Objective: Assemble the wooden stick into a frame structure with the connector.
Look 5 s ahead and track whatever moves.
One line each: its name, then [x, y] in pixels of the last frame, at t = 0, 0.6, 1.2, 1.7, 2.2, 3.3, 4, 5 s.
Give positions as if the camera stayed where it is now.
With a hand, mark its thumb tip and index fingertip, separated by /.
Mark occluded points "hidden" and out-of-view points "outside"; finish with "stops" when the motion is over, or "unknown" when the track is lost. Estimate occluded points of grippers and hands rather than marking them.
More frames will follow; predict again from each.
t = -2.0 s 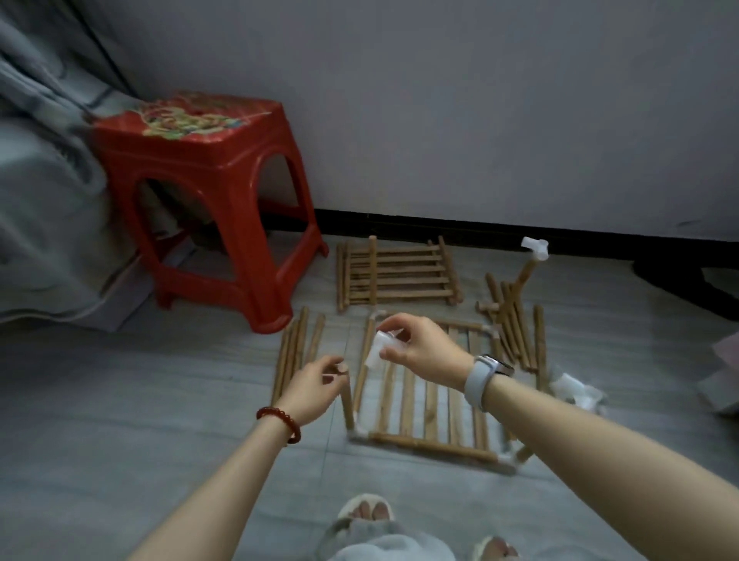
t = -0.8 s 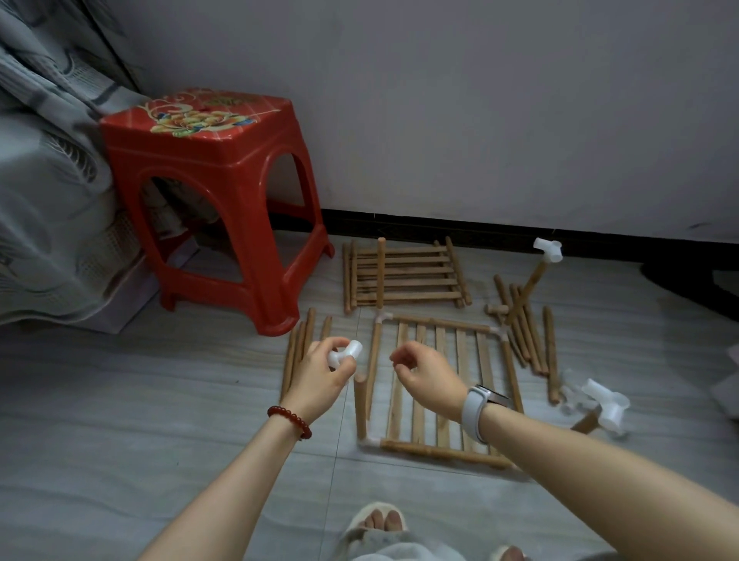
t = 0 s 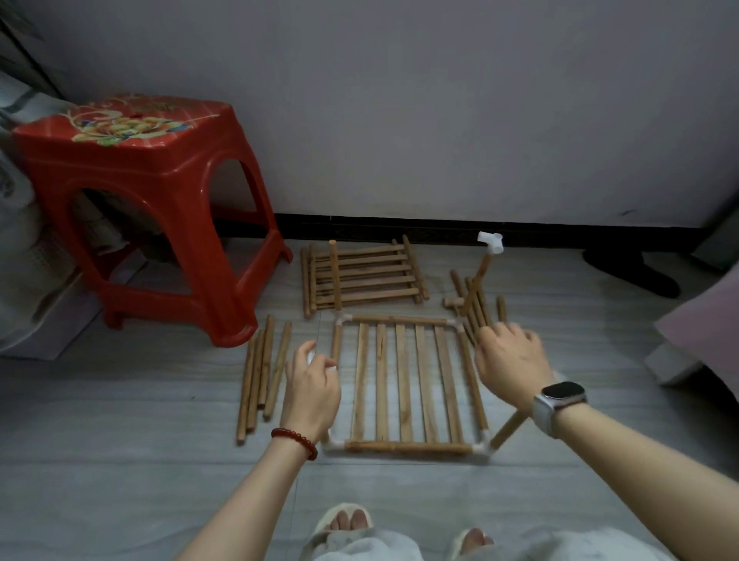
white plastic corner connector: [314, 361] [334, 375] [295, 370] hidden hidden hidden hidden hidden
white plastic corner connector: hidden hidden [559, 377] [545, 385] [506, 317] [368, 285] [330, 278] [356, 283]
left hand: [326, 362]/[337, 369] [344, 369]/[334, 372] [459, 338]/[456, 313] [428, 340]/[424, 325] [412, 274]/[412, 262] [354, 298]/[357, 288] [332, 277]/[332, 266] [348, 285]/[348, 281]
right hand: [473, 339]/[472, 337] [519, 363]/[519, 369] [577, 388]/[571, 381] [548, 395]/[544, 387] [508, 319]/[502, 312] [374, 287]/[370, 279] [368, 285]/[363, 267] [493, 254]/[496, 257]

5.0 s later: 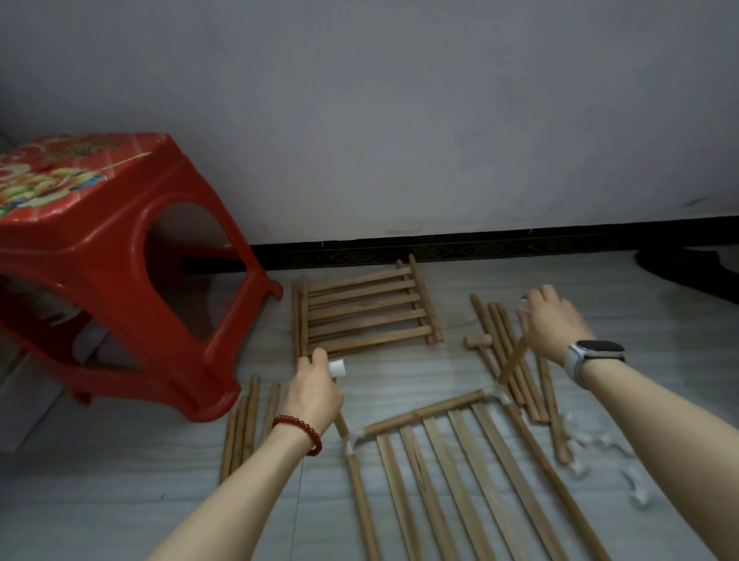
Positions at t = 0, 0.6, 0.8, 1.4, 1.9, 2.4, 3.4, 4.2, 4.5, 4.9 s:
white plastic corner connector: [333, 368] [357, 326] [360, 328] [361, 323] [363, 334] [342, 336] stops
five-slat wooden shelf panel: [365, 307] [365, 307] [365, 307] [365, 307] [365, 307] [365, 307] [363, 303] [367, 203] [398, 262] [451, 306]
left hand: [323, 371]/[324, 361] [347, 333]/[353, 322] [370, 330]/[357, 339] [356, 317]/[355, 333] [358, 322]/[351, 329] [315, 319]/[301, 304] [302, 349]/[295, 328] [249, 297]/[234, 252] [229, 328]/[237, 341] [163, 460]/[228, 439]
right hand: [522, 305]/[526, 304] [556, 315]/[562, 328] [550, 330]/[559, 337] [557, 312]/[564, 316] [558, 317]/[565, 320] [459, 342]/[458, 324] [437, 315]/[442, 323] [515, 258]/[513, 269] [665, 357]/[637, 362] outside/[667, 463]

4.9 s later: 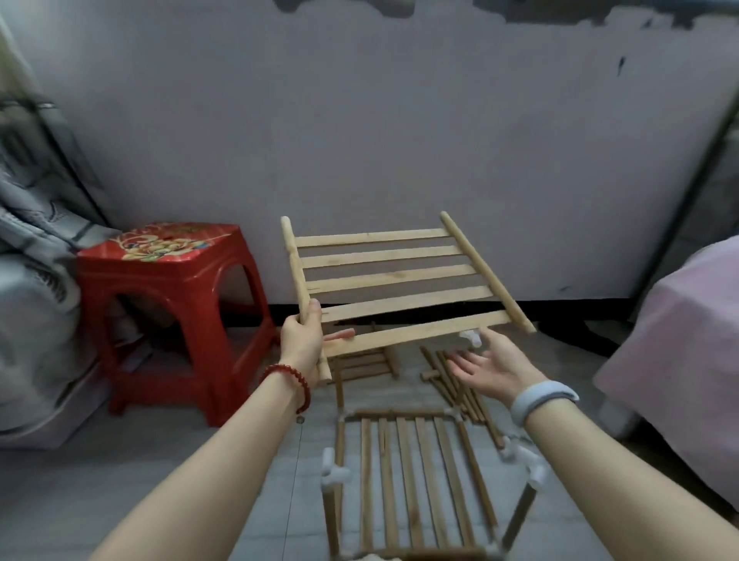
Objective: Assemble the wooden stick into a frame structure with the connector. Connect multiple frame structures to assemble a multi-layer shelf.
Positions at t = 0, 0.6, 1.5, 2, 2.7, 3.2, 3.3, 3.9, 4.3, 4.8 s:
white plastic corner connector: [333, 471] [333, 471] [330, 458] [342, 485] [413, 538] [486, 559] [492, 559] [505, 554] [509, 554] [516, 552]
white plastic corner connector: [340, 338] [340, 338] [340, 338] [340, 338] [310, 380] [309, 411] [308, 422] [278, 497] [284, 491] [289, 493]
slatted wooden frame with upright posts: [410, 484] [410, 484] [410, 484] [410, 484] [415, 494] [415, 507] [416, 508] [390, 506] [394, 505] [399, 493]
five-slat wooden shelf panel: [393, 278] [446, 327] [451, 349] [430, 359] [441, 367] [438, 398] [435, 398] [412, 409] [409, 408] [401, 413]
left hand: [315, 297]/[319, 313] [338, 415]/[338, 422] [332, 432]/[328, 439] [367, 399]/[370, 408] [399, 480]/[405, 488] [325, 404]/[323, 410] [324, 414]/[320, 420] [287, 459]/[288, 489] [299, 459]/[300, 479] [315, 469]/[304, 483]
right hand: [474, 327]/[466, 335] [487, 359]/[474, 358] [470, 383]/[471, 369] [436, 401]/[436, 387] [485, 394]/[482, 388] [496, 401]/[491, 397] [491, 403]/[487, 398] [468, 403]/[459, 398] [466, 401]/[458, 395] [457, 407]/[446, 407]

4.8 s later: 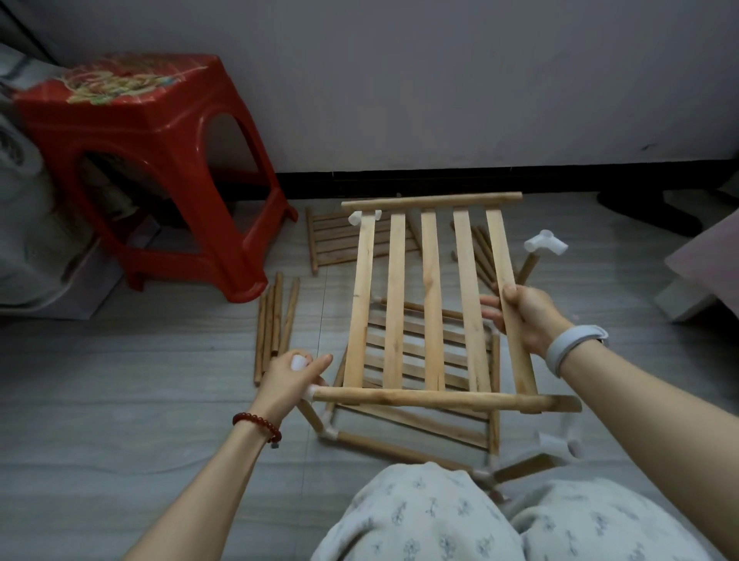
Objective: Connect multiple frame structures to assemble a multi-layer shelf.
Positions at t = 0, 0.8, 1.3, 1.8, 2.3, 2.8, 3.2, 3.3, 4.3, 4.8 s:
white plastic corner connector: [560, 445] [560, 445] [559, 440] [564, 402] [568, 407] [554, 407] [587, 401] [598, 399] [609, 359] [599, 249]
white plastic corner connector: [303, 376] [294, 378] [294, 378] [294, 378] [294, 378] [294, 378] [315, 391] [321, 394] [375, 428] [511, 420]
slatted wooden frame with upright posts: [416, 384] [416, 384] [416, 384] [416, 384] [416, 384] [416, 384] [416, 384] [421, 372] [422, 367] [448, 357]
five-slat wooden shelf panel: [432, 295] [427, 302] [426, 295] [425, 284] [428, 292] [433, 298] [440, 304] [438, 310] [441, 378] [486, 352]
left hand: [330, 353]/[319, 367] [418, 416]/[422, 373] [451, 401]/[436, 394] [446, 390]/[436, 383] [440, 403]/[432, 394] [452, 406]/[435, 399] [389, 368]/[383, 343] [372, 375]/[367, 347] [386, 369]/[393, 380] [388, 313]/[390, 305]
right hand: [502, 289]/[488, 289] [498, 307]/[484, 304] [556, 386]/[539, 396] [572, 356]/[559, 374] [563, 359]/[553, 379] [555, 358]/[543, 376] [511, 355]/[507, 355] [464, 407]/[451, 381] [475, 401]/[455, 376] [548, 341]/[525, 328]

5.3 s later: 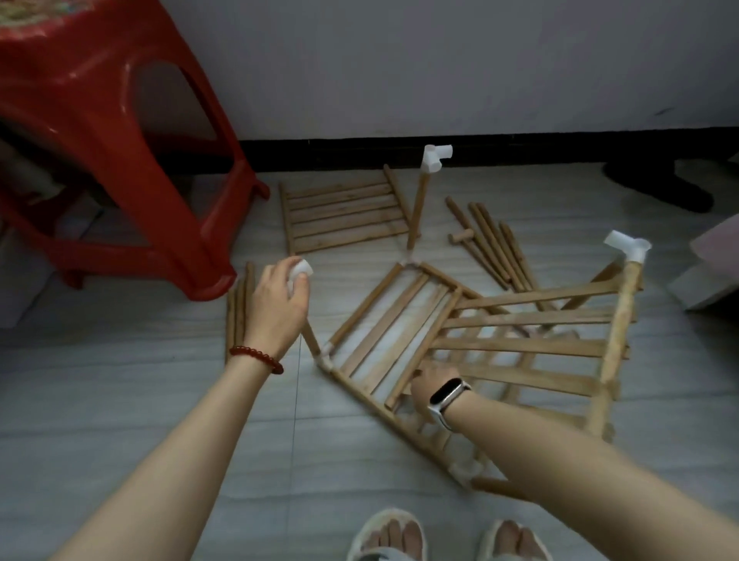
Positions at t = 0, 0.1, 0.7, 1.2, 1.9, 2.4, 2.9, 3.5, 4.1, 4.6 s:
white plastic corner connector: [629, 245] [629, 245] [629, 245] [629, 245] [629, 245] [673, 259] [565, 191] [512, 165] [423, 177] [438, 187]
white plastic corner connector: hidden hidden hidden hidden hidden [621, 531] [700, 394] [727, 295] [653, 239] [677, 267]
slatted wooden frame with upright posts: [445, 364] [445, 364] [445, 364] [445, 364] [445, 364] [438, 402] [453, 390] [464, 390] [457, 380] [459, 395]
five-slat wooden shelf panel: [520, 345] [515, 345] [480, 292] [480, 296] [483, 295] [495, 310] [490, 292] [528, 288] [489, 306] [506, 320]
left hand: [299, 270]/[299, 253] [293, 276]/[298, 263] [292, 327]/[298, 322] [297, 362]/[299, 356] [329, 358]/[306, 370] [296, 320]/[309, 335] [362, 387]/[364, 409] [354, 258]/[337, 255] [305, 325]/[311, 337] [300, 340]/[302, 350]
right hand: [410, 370]/[407, 359] [416, 372]/[412, 361] [395, 342]/[395, 334] [396, 354]/[398, 350] [393, 343]/[393, 337] [394, 350]/[399, 349] [449, 380]/[435, 369] [462, 325]/[465, 319] [368, 383]/[355, 350] [352, 383]/[346, 377]

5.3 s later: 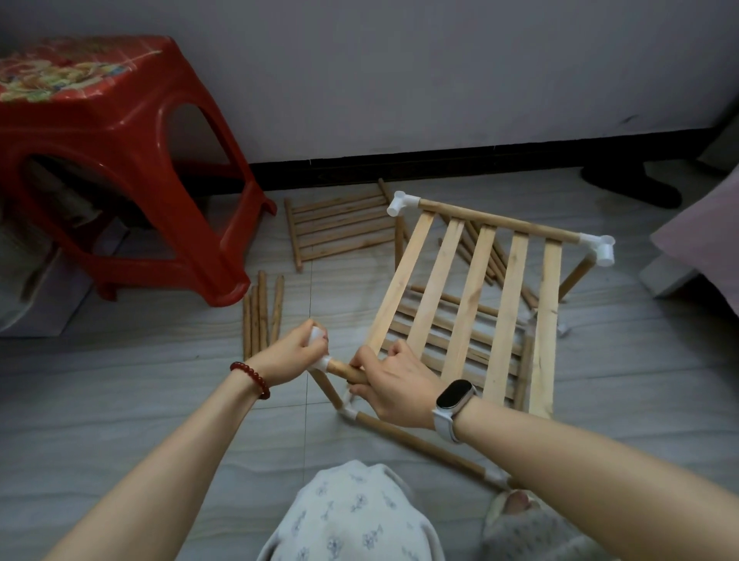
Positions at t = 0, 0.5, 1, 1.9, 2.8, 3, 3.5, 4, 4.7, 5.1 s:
white plastic corner connector: [402, 204] [385, 206] [375, 210] [375, 210] [375, 210] [375, 210] [375, 210] [375, 210] [359, 210] [361, 187]
white plastic corner connector: [600, 248] [578, 230] [561, 221] [561, 221] [561, 221] [561, 221] [561, 221] [561, 221] [541, 212] [533, 230]
slatted wooden frame with upright posts: [450, 370] [442, 365] [440, 360] [440, 360] [440, 360] [440, 360] [440, 360] [440, 360] [434, 360] [401, 359]
five-slat wooden shelf panel: [468, 307] [465, 300] [460, 303] [470, 300] [477, 304] [480, 304] [463, 296] [455, 295] [454, 294] [404, 283]
left hand: [330, 337]/[330, 344] [343, 316]/[335, 344] [340, 325]/[339, 348] [539, 422]/[512, 401] [570, 411]/[538, 399] [461, 344]/[462, 338] [342, 332]/[348, 352] [336, 331]/[338, 351] [435, 402]/[444, 358] [340, 342]/[359, 326]
right hand: [346, 377]/[352, 363] [360, 386]/[367, 364] [361, 387]/[368, 378] [614, 375]/[594, 387] [597, 349]/[581, 357] [526, 353]/[515, 336] [389, 393]/[378, 362] [380, 389]/[372, 359] [511, 326]/[516, 292] [456, 339]/[463, 301]

